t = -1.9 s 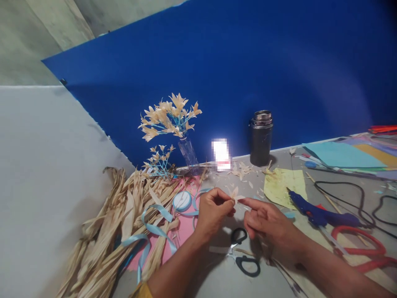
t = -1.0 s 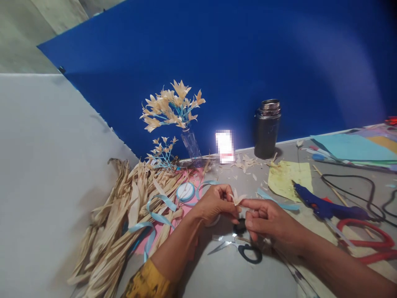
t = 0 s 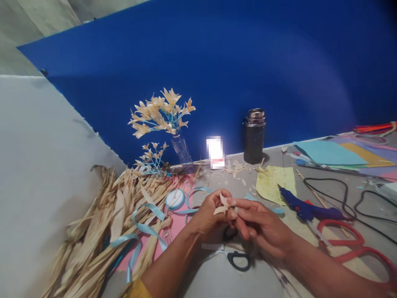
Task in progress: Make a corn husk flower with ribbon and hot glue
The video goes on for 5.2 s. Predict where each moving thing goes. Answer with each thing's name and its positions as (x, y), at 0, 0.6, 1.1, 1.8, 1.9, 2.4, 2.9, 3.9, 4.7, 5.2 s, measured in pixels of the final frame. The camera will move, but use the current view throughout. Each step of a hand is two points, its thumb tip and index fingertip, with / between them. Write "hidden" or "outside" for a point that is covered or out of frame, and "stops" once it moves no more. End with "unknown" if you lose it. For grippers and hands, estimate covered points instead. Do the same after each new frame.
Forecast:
small corn husk flower: (225, 207) (230, 209) (235, 197) (229, 193) (229, 194) (228, 193) (229, 197) (229, 199) (227, 201) (227, 202)
left hand: (241, 214)/(228, 200) (247, 224)/(238, 201) (242, 203)/(236, 205) (232, 194)/(234, 204) (234, 195)/(236, 205) (235, 197)/(232, 203) (236, 200)/(228, 203) (237, 201)/(225, 203) (241, 204)/(223, 205) (247, 214)/(227, 209)
right hand: (233, 206)/(223, 209) (231, 201)/(240, 214) (237, 193)/(239, 202) (232, 197)/(229, 202) (233, 196)/(229, 200) (233, 196)/(230, 202) (233, 202)/(230, 202) (234, 207)/(228, 204) (233, 213)/(233, 223) (235, 229)/(234, 236)

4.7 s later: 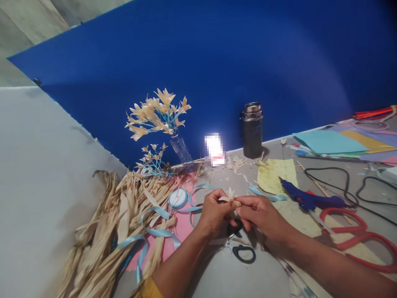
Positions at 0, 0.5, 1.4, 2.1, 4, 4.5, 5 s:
small corn husk flower: (230, 199) (229, 200) (227, 199) (229, 199) (230, 202) (212, 188) (167, 213)
left hand: (243, 201)/(226, 203) (249, 211)/(229, 206) (241, 206)/(234, 202) (243, 207)/(237, 203) (239, 201)/(229, 186) (222, 191)/(218, 195) (179, 213)/(178, 218)
right hand: (236, 210)/(236, 220) (238, 226)/(238, 232) (239, 205)/(233, 206) (235, 205)/(240, 211) (238, 196)/(242, 203) (237, 198)/(233, 202) (234, 235)/(234, 236)

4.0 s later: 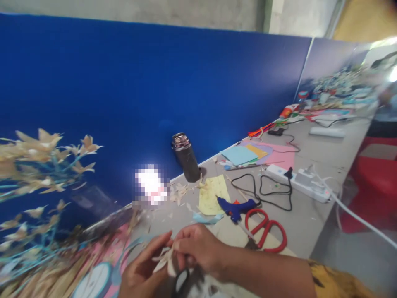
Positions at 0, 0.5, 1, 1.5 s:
small corn husk flower: (166, 260) (136, 256) outside (119, 296)
left hand: (176, 253)/(167, 233) (148, 257)/(148, 261) outside outside
right hand: (174, 248)/(179, 255) (172, 251)/(172, 256) outside outside

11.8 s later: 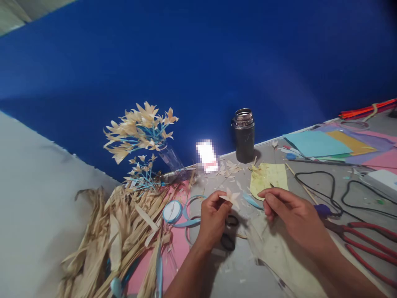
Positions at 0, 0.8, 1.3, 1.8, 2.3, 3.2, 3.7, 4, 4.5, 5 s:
small corn husk flower: (231, 199) (219, 210) (199, 208) (202, 211) (203, 212) (206, 209) (201, 209) stops
thin wire stem: (274, 188) (227, 194) (208, 223) (210, 223) (211, 222) (213, 220) (211, 218) stops
left hand: (230, 201)/(230, 199) (219, 221)/(216, 208) (201, 210)/(205, 207) (204, 218)/(212, 214) (205, 217)/(213, 214) (208, 212)/(214, 212) (203, 210)/(209, 207) (205, 208)/(210, 207) stops
right hand: (263, 191)/(257, 197) (218, 205)/(229, 212) (210, 218)/(213, 236) (210, 225)/(215, 249) (210, 225)/(216, 249) (209, 223)/(223, 243) (212, 223)/(219, 238) stops

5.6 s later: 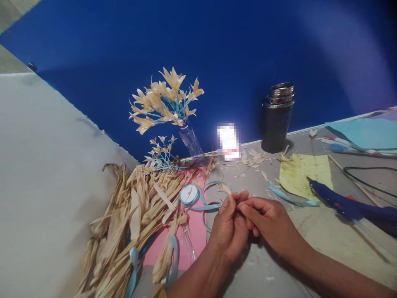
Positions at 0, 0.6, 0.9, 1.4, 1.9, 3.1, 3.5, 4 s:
small corn husk flower: (226, 190) (233, 188) (228, 194) (234, 202) (235, 203) (232, 206) (243, 211) (216, 193)
left hand: (236, 191)/(239, 197) (239, 198)/(241, 191) (240, 199)/(240, 203) (247, 204)/(249, 213) (245, 204)/(249, 205) (242, 209)/(240, 211) (252, 211)/(243, 190) (231, 197)/(235, 197)
right hand: (238, 205)/(242, 221) (238, 200)/(243, 214) (238, 208)/(238, 214) (239, 209)/(242, 220) (239, 210)/(243, 217) (236, 215)/(245, 218) (239, 206)/(241, 207) (240, 205)/(240, 207)

